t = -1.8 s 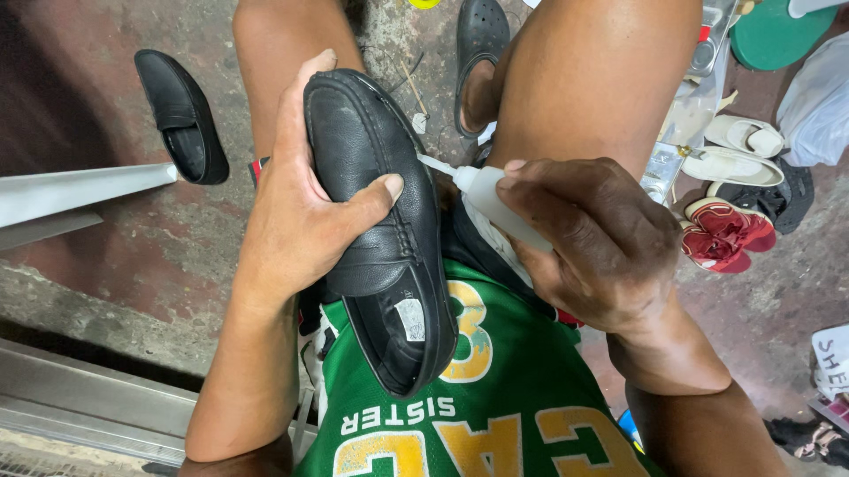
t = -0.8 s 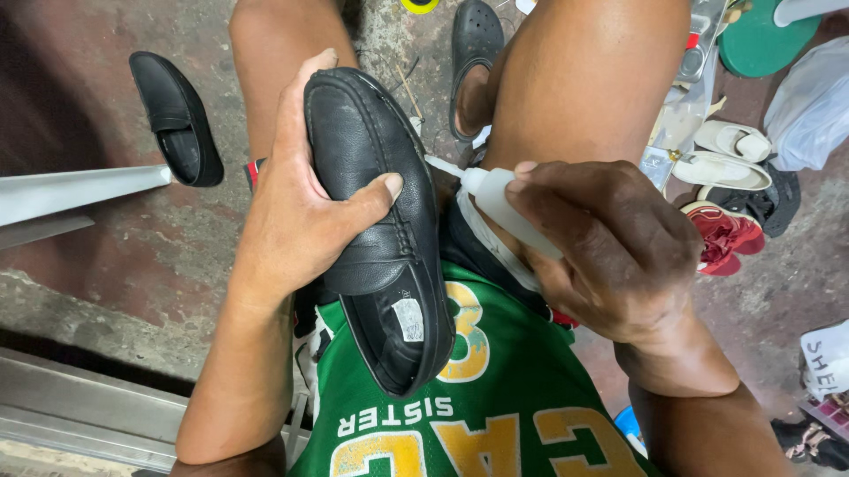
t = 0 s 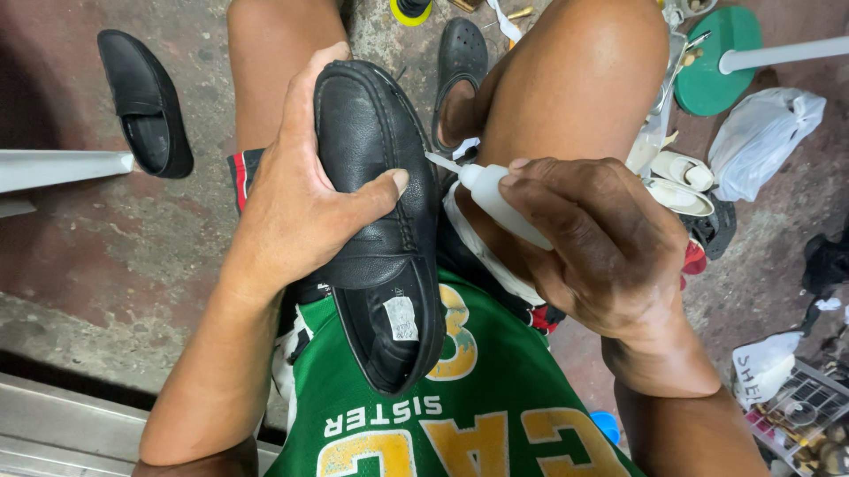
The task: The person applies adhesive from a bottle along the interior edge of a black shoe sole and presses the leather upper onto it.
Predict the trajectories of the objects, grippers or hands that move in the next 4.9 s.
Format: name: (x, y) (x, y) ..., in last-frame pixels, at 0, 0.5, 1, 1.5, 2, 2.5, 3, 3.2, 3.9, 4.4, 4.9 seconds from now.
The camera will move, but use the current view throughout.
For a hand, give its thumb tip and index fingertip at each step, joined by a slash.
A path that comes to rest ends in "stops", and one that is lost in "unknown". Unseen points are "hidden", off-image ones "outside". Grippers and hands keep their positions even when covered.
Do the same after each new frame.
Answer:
black leather loafer: (377, 228) (373, 228) (369, 231) (369, 238) (401, 234) (378, 216) (387, 223) (387, 223) (355, 226) (332, 224) (355, 234)
white plastic glue bottle: (497, 197) (491, 196) (510, 204) (498, 150) (489, 172) (454, 136) (463, 141) (457, 141) (482, 130) (459, 109) (477, 110)
left hand: (395, 182)/(329, 46) (392, 183)/(324, 42) (388, 179)/(316, 38) (390, 199)/(316, 36) (419, 230)/(350, 38) (386, 153)/(355, 65) (401, 159)/(377, 71) (405, 160)/(382, 74) (366, 196)/(337, 133) (325, 192)/(328, 143) (335, 185)/(353, 147)
right hand: (509, 212)/(515, 181) (519, 218)/(505, 180) (539, 226)/(534, 186) (495, 171)/(501, 130) (484, 197)/(474, 137) (439, 146)/(436, 104) (436, 143)/(436, 101) (441, 156)/(434, 119) (435, 165)/(467, 88) (409, 152)/(436, 70) (444, 136)/(455, 77)

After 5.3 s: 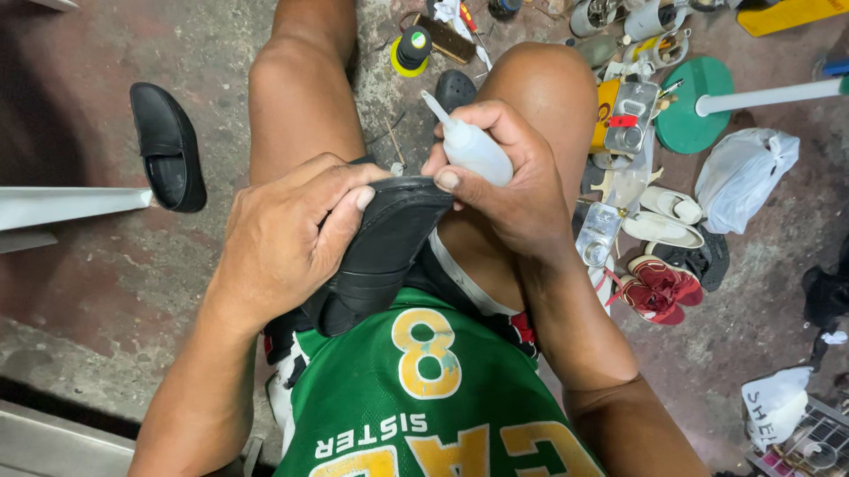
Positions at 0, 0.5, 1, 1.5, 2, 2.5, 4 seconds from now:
black leather loafer: (381, 249) (377, 242) (388, 253) (377, 243) (421, 228) (443, 188) (454, 15)
white plastic glue bottle: (474, 150) (476, 149) (470, 170) (492, 180) (563, 205) (622, 165) (650, 181)
left hand: (364, 197)/(383, 177) (399, 240)/(367, 164) (404, 236)/(399, 218) (339, 302)/(333, 301) (388, 231)/(433, 204) (485, 283)/(495, 175) (541, 107)/(520, 94)
right hand: (442, 173)/(450, 130) (441, 168)/(451, 129) (433, 196)/(442, 156) (450, 210)/(467, 169) (513, 224)/(533, 195) (591, 176)/(600, 147) (627, 192)/(670, 174)

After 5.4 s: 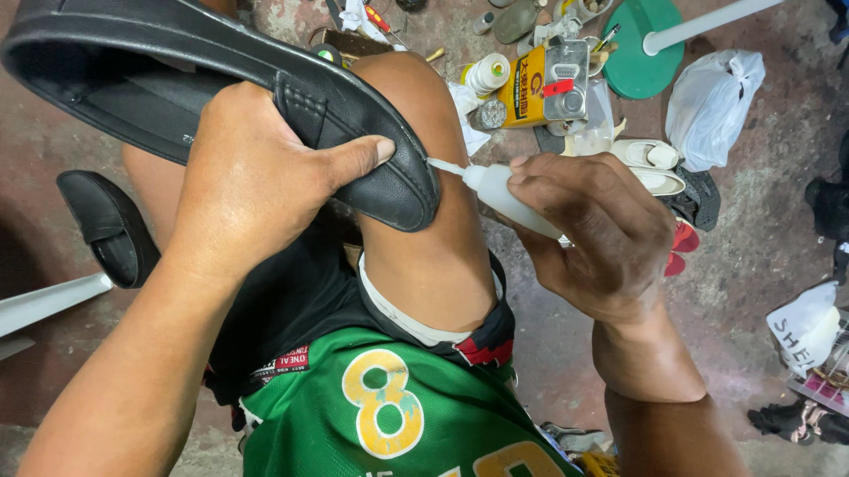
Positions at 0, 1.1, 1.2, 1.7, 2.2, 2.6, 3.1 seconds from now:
black leather loafer: (239, 82) (248, 84) (249, 85) (251, 85) (256, 87) (270, 142) (291, 175)
white plastic glue bottle: (511, 196) (514, 199) (513, 197) (512, 207) (550, 196) (501, 157) (474, 166)
left hand: (379, 151)/(359, 140) (385, 153)/(371, 140) (387, 152)/(370, 138) (391, 153)/(370, 138) (393, 157)/(373, 142) (382, 180)/(369, 173) (360, 226)/(363, 182)
right hand: (498, 199)/(514, 179) (508, 205)/(524, 185) (503, 201)/(519, 180) (508, 213)/(521, 197) (527, 194)/(580, 178) (480, 182)/(507, 139) (448, 190)/(460, 143)

